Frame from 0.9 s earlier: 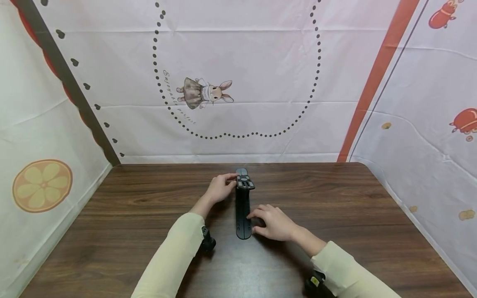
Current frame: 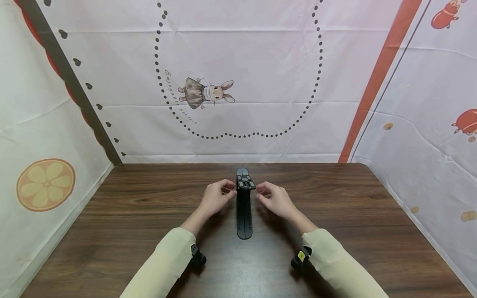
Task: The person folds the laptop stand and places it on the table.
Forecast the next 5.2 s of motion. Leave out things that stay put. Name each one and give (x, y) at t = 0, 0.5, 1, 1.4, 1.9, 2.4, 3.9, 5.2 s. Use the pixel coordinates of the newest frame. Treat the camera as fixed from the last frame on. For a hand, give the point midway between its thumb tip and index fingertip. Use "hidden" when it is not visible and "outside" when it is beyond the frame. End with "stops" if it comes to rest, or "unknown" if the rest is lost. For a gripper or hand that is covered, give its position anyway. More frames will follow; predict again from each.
left hand: (232, 189) (235, 193) (237, 193) (237, 192) (236, 192) (237, 190) (236, 186) (235, 179)
right hand: (254, 193) (248, 192) (249, 195) (249, 194) (248, 192) (248, 189) (249, 187) (248, 183)

